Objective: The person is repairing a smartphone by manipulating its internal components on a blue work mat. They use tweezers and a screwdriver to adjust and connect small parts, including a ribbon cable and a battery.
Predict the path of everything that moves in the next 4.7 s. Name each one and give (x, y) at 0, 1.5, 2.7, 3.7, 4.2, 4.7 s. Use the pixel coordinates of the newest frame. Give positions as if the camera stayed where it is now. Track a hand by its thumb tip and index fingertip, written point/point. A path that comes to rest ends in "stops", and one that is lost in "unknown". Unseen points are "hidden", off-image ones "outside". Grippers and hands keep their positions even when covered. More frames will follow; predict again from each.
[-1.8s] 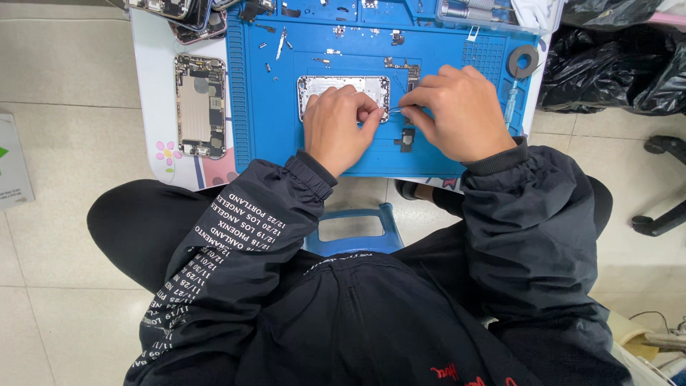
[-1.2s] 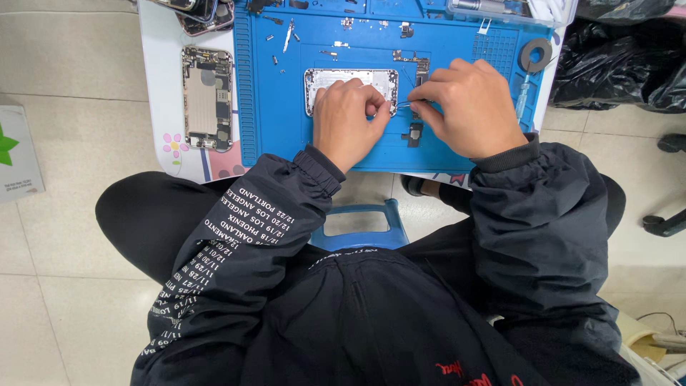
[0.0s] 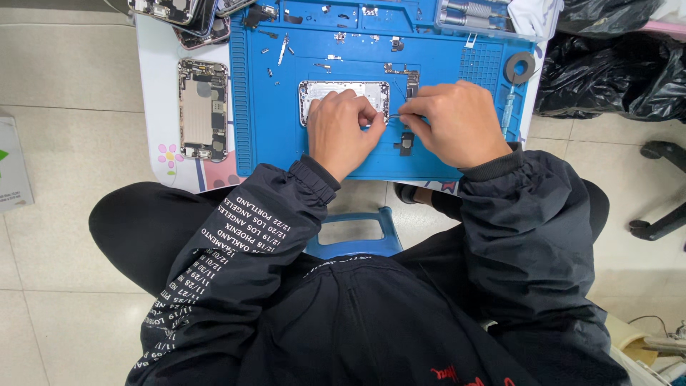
curved metal tweezers: (412, 114) (411, 114) (409, 115) (425, 106) (346, 19) (341, 21)
small black and gold flex cable component: hidden hidden hidden hidden (272, 45) (241, 25)
left hand: (377, 115)/(372, 123) (377, 121)/(379, 119) (375, 118)/(377, 116) (371, 111)/(374, 115) (265, 54)/(267, 46) (238, 44)/(236, 16)
right hand: (408, 115)/(405, 116) (406, 116)/(405, 113) (405, 119)/(404, 116) (409, 103)/(406, 97) (333, 21)/(331, 11) (328, 19)/(324, 16)

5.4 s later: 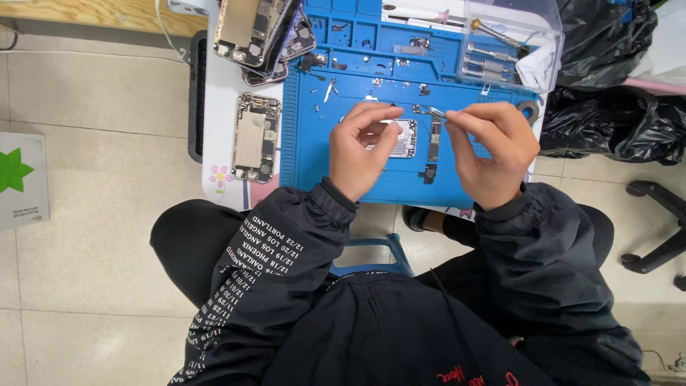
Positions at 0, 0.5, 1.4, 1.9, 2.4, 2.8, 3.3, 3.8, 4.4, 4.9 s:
curved metal tweezers: (454, 119) (443, 109) (399, 101) (423, 101) (426, 115) (426, 117) (438, 111) (460, 99) (443, 107) (439, 108)
small black and gold flex cable component: (393, 106) (349, 69) (353, 73) (377, 85) (392, 97) (395, 100) (396, 102) (354, 70) (358, 72) (365, 80)
left hand: (393, 127)/(401, 112) (349, 89)/(352, 77) (361, 91)/(363, 79) (391, 106)/(384, 91) (395, 111)/(401, 101) (396, 111)/(402, 104) (398, 114)/(404, 108) (358, 86)/(363, 79) (361, 90)/(366, 83) (363, 92)/(367, 91)
right hand: (449, 116)/(442, 113) (431, 110)/(431, 96) (393, 94)/(387, 92) (422, 102)/(414, 101) (424, 112)/(416, 118) (422, 115)/(418, 122) (434, 107)/(431, 113) (447, 95)/(451, 82) (429, 101)/(428, 90) (426, 105)/(425, 91)

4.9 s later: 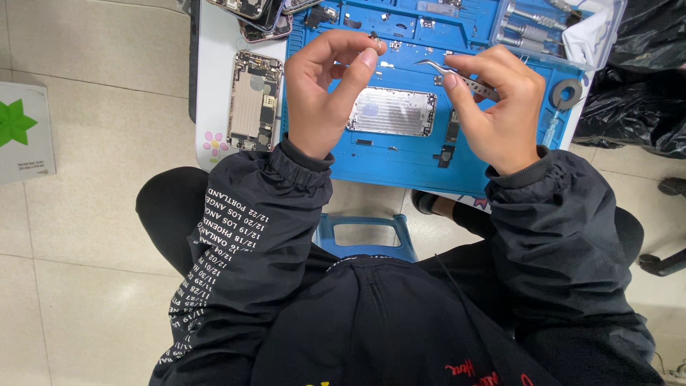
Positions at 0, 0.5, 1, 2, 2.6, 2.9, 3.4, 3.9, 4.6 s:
curved metal tweezers: (463, 80) (470, 83) (455, 78) (465, 68) (501, 64) (443, 85) (419, 93) (430, 91) (503, 88)
empty silver phone housing: (391, 112) (391, 112) (391, 112) (417, 82) (450, 74) (408, 97) (388, 107) stops
small black and gold flex cable component: (375, 40) (377, 53) (310, 11) (304, 5) hidden hidden hidden hidden (326, 15)
left hand: (371, 55)/(377, 54) (366, 66)/(371, 65) (317, 26)/(302, 34) (305, 26)/(297, 35) (315, 24)/(315, 35) (331, 32)/(331, 38) (337, 37)/(338, 37) (340, 41)/(345, 30) (334, 26)/(323, 4)
right hand: (447, 76)/(449, 59) (454, 78)/(454, 62) (460, 81)/(450, 76) (461, 62)/(457, 57) (502, 65)/(496, 53) (441, 81)/(436, 74) (425, 94)/(412, 84) (417, 89)/(411, 76) (492, 82)/(490, 85)

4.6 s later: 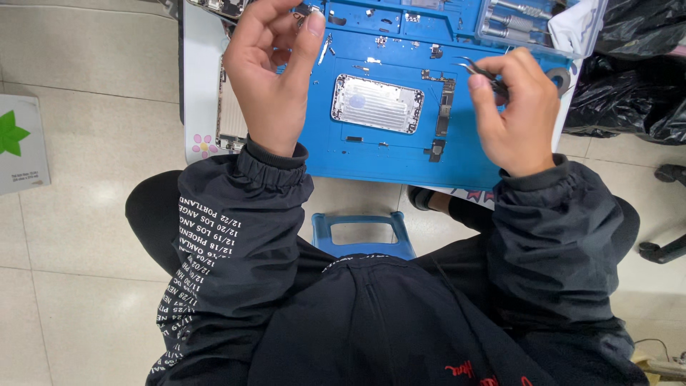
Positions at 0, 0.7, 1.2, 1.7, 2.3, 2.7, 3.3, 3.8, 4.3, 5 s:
curved metal tweezers: (489, 79) (430, 92) (409, 85) (418, 78) (410, 79) (360, 132) (340, 138) (389, 119) (466, 104) (458, 114)
small black and gold flex cable component: (304, 11) (301, 86) (298, 130) (298, 118) (296, 116) (294, 114) hidden hidden hidden (403, 92)
left hand: (314, 22)/(302, 1) (313, 85)/(307, 74) (307, 134)/(306, 124) (308, 119)/(305, 110) (307, 132)/(313, 131) (305, 114)/(294, 99) (315, 102)/(308, 91) (318, 98)/(327, 81) (414, 97)/(421, 66) (405, 104)/(398, 77)
right hand: (478, 73)/(475, 77) (416, 92)/(418, 86) (406, 90)/(406, 81) (422, 83)/(417, 74) (408, 83)/(412, 78) (352, 136)/(347, 127) (339, 136)/(334, 131) (386, 118)/(380, 115) (454, 100)/(450, 90) (445, 106)/(438, 101)

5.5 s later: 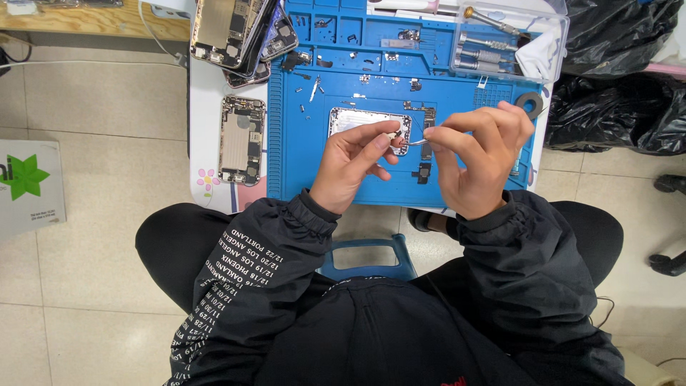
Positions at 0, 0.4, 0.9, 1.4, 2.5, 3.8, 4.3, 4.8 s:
curved metal tweezers: (439, 138) (439, 137) (438, 137) (440, 136) (437, 138) (426, 150) (429, 135) (423, 136)
small black and gold flex cable component: (393, 135) (397, 138) (397, 135) (392, 137) (395, 142) (381, 127) (380, 121) (387, 126)
left hand: (387, 140)/(399, 124) (388, 141)/(401, 126) (389, 141)/(398, 124) (384, 139)/(392, 128) (388, 142)/(400, 143) (369, 125)/(383, 115) (378, 132)/(377, 106) (381, 135)/(386, 114)
right hand: (433, 129)/(421, 132) (434, 131)/(424, 132) (430, 134)/(419, 133) (431, 134)/(415, 130) (425, 136)/(414, 134) (412, 141)/(406, 137) (424, 130)/(417, 128) (422, 128)/(415, 130)

